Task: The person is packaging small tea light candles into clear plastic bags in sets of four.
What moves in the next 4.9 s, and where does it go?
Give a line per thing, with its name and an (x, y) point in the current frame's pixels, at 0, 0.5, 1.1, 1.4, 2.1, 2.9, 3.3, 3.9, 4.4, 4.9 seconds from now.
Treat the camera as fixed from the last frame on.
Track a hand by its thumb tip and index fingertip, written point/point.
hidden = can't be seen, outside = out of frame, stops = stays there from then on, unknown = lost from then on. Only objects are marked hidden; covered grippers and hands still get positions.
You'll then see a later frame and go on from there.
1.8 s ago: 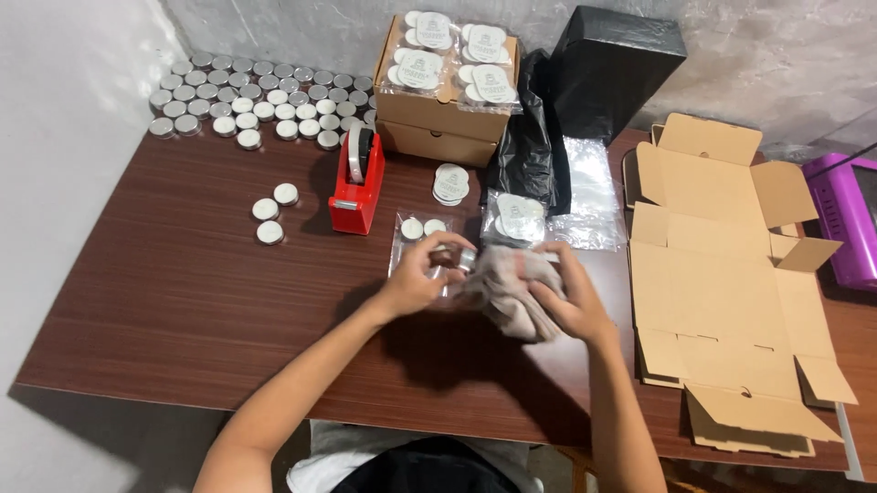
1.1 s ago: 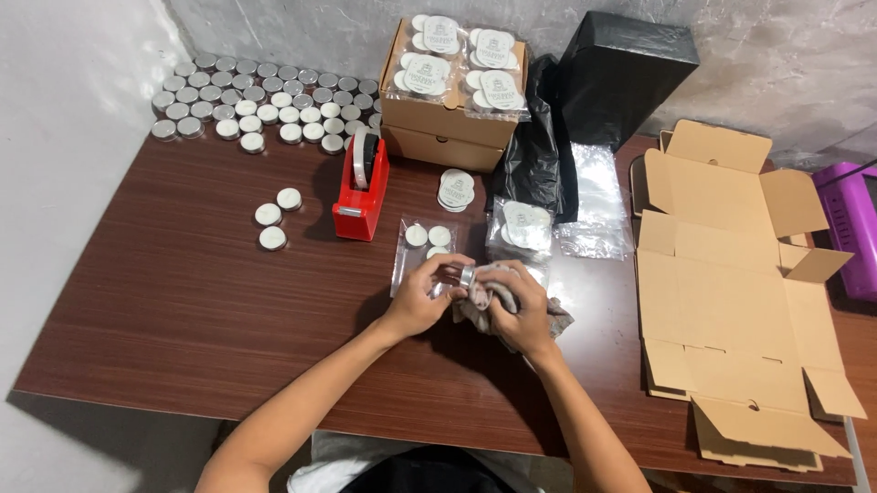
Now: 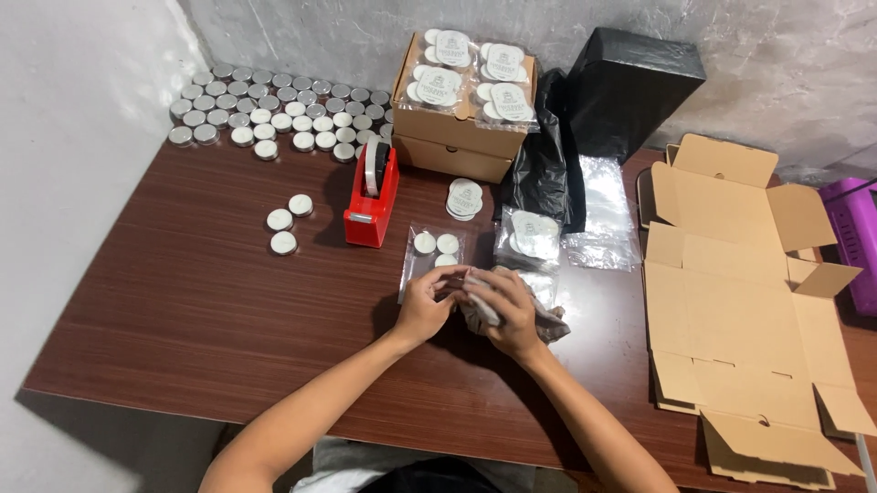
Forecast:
tea light candle: (465, 283) (468, 289) (470, 298) (475, 296) (477, 301) (477, 300) (471, 296) stops
left hand: (473, 292)/(468, 266) (480, 296)/(476, 270) (475, 301)/(476, 279) (483, 305)/(478, 278) (482, 310)/(477, 283) (480, 314)/(476, 287) (471, 309)/(474, 286) stops
right hand: (472, 295)/(466, 284) (490, 340)/(469, 301) (486, 300)/(477, 290) (484, 301)/(477, 294) (491, 297)/(481, 284) (486, 304)/(482, 286) (479, 311)/(480, 294) (481, 306)/(478, 287) (474, 319)/(470, 305) (475, 317)/(482, 304)

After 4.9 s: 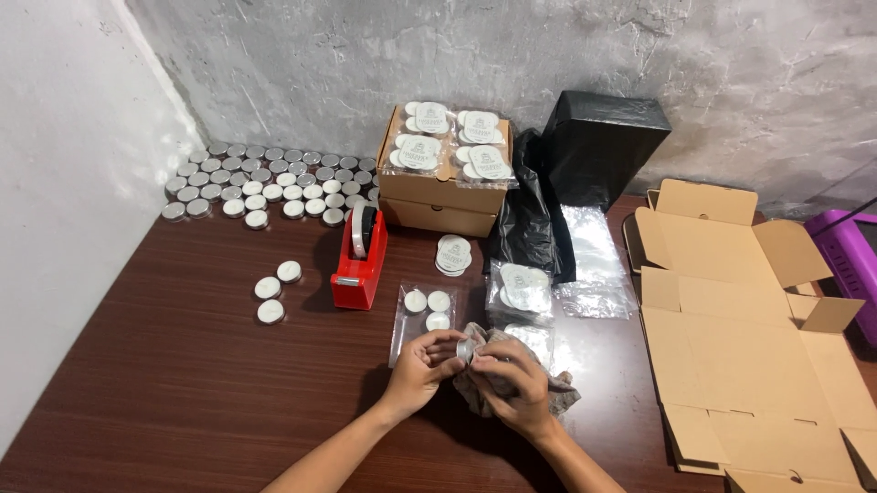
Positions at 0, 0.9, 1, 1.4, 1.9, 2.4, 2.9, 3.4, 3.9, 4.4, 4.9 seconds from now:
grey-brown cloth rag: (510, 379) (514, 381) (512, 383) (515, 379) (519, 377) (518, 376) (513, 380) (512, 372) (513, 368) (519, 361) (518, 361)
left hand: (465, 364)/(468, 339) (476, 371)/(475, 341) (467, 366)/(471, 336) (476, 377)/(475, 342) (478, 381)/(476, 346) (474, 376)/(475, 345) (479, 371)/(474, 343) (482, 364)/(475, 338) (473, 360)/(469, 334) (482, 364)/(476, 337) (468, 349)/(468, 328)
right hand: (470, 376)/(476, 362) (487, 356)/(482, 340) (476, 367)/(474, 356) (482, 369)/(481, 359) (486, 362)/(484, 347) (487, 356)/(481, 341) (485, 349)/(476, 340) (485, 352)/(475, 349) (478, 346)/(473, 341) (482, 355)/(470, 354) (479, 355)/(473, 363)

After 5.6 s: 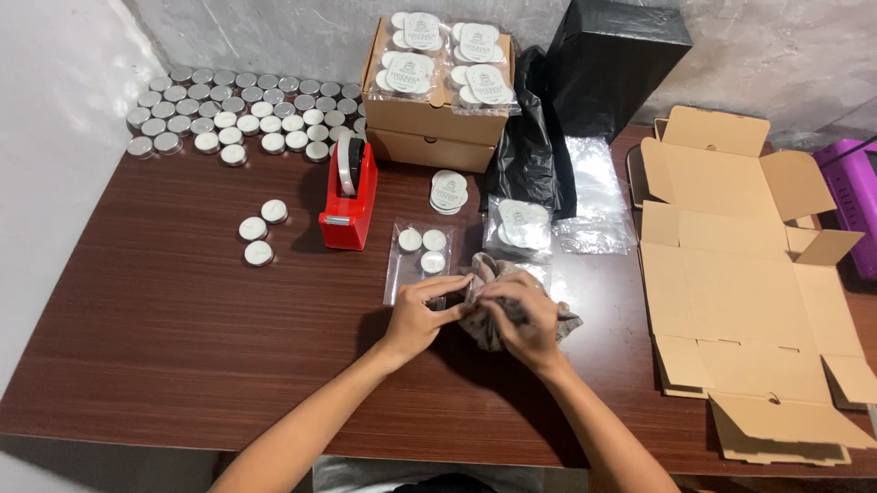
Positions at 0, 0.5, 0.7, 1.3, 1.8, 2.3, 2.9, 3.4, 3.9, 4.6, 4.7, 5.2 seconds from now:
grey-brown cloth rag: (515, 304) (513, 309) (510, 309) (578, 297) (644, 309) stops
tea light candle: (471, 293) (471, 296) (465, 288) (453, 273) (428, 275) (435, 284) (445, 302) (426, 322) (414, 284) (410, 268) stops
left hand: (474, 309)/(471, 281) (476, 306)/(470, 279) (473, 300)/(467, 274) (461, 291)/(456, 259) (437, 286)/(436, 259) (444, 296)/(442, 266) (417, 338)/(418, 279) (406, 307)/(399, 298) (405, 302)/(401, 296) stops
right hand: (478, 295)/(480, 293) (480, 289)/(476, 281) (471, 297)/(471, 289) (528, 282)/(529, 271) (557, 320)/(546, 280) (528, 328)/(525, 289) (454, 312)/(447, 302) (436, 329)/(432, 323) (422, 298)/(422, 295) (408, 321)/(417, 290) (405, 320)/(422, 298) (444, 249)/(447, 242)

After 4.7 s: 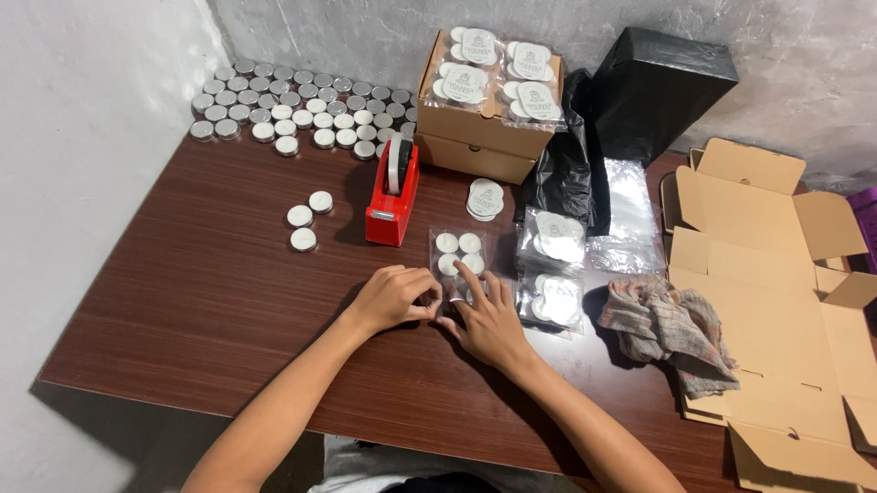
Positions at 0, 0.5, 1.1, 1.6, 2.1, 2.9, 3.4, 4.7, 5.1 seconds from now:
white printed label card: (485, 196) (485, 196) (480, 193) (499, 325) (465, 291) (459, 254) stops
left hand: (437, 302)/(435, 294) (433, 302)/(429, 293) (434, 304)/(431, 296) (437, 304)/(432, 295) (438, 297)/(433, 292) (439, 299)/(436, 292) (441, 298)/(436, 294) (429, 303)/(426, 293) (412, 290)/(419, 288)
right hand: (438, 317)/(455, 297) (479, 253)/(482, 246) (487, 210)/(483, 207) (472, 337)/(480, 323) (461, 319)/(466, 323) (454, 280)/(457, 280) (459, 276)/(465, 286) (461, 306)/(460, 303) (481, 292)/(482, 290)

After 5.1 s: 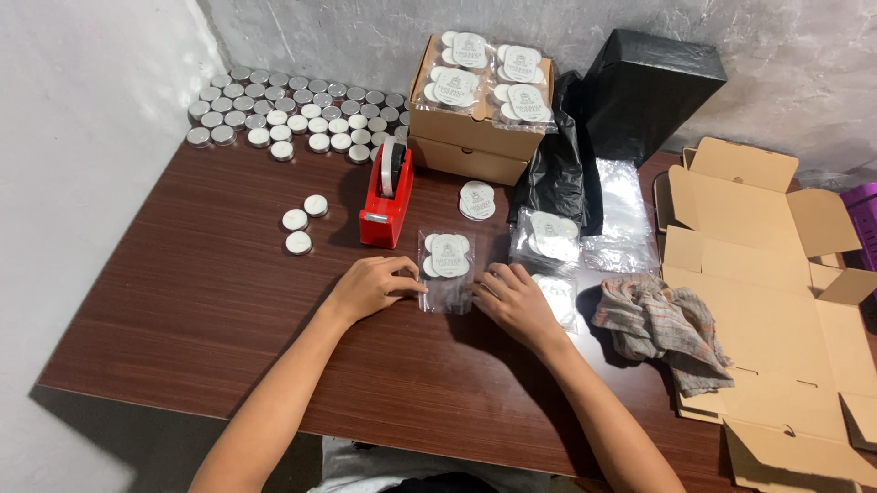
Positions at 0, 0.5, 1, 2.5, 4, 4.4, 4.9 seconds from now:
tea light candle: (433, 266) (435, 270) (439, 298) (442, 299) hidden hidden hidden
clear plastic bag with tea lights: (447, 271) (448, 271) (448, 301) (451, 309) (452, 281) stops
left hand: (408, 292)/(414, 290) (422, 273)/(422, 275) (428, 266)/(426, 260) (429, 273)/(434, 268) (435, 300)/(435, 277) (374, 205)/(369, 208) (378, 203)/(382, 215)
right hand: (475, 293)/(476, 291) (473, 298)/(479, 295) (484, 278)/(489, 274) (480, 294)/(474, 288) (465, 310)/(462, 283) stops

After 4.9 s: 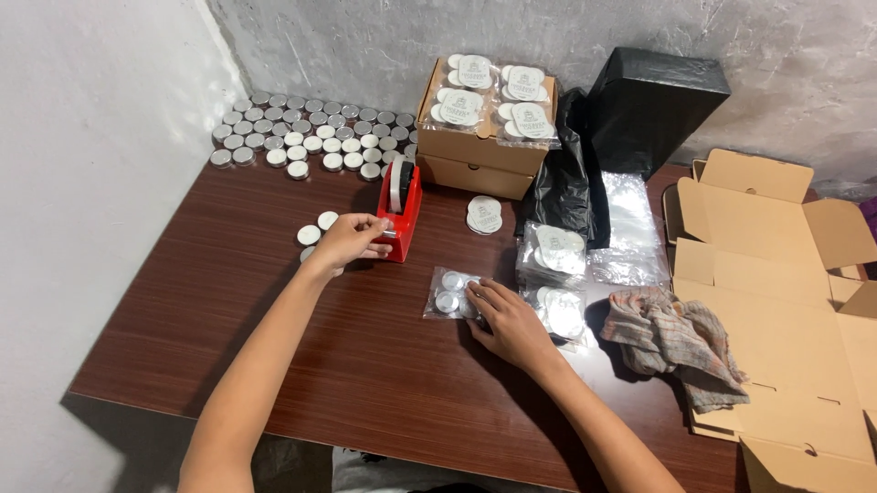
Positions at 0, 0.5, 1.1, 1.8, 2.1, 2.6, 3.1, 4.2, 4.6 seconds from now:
left hand: (386, 219)/(390, 230) (390, 246)/(390, 246) (387, 255)/(387, 251) (385, 256)/(393, 235) (381, 258)/(390, 236) (444, 299)/(447, 245) (455, 310)/(453, 258) (441, 312)/(444, 296) (449, 322)/(446, 287)
right hand: (471, 324)/(465, 293) (471, 323)/(467, 293) (471, 323)/(466, 292) (472, 323)/(465, 291) (471, 323)/(466, 291) (473, 324)/(474, 279) (473, 326)/(463, 289) (474, 324)/(459, 314) (466, 327)/(463, 288)

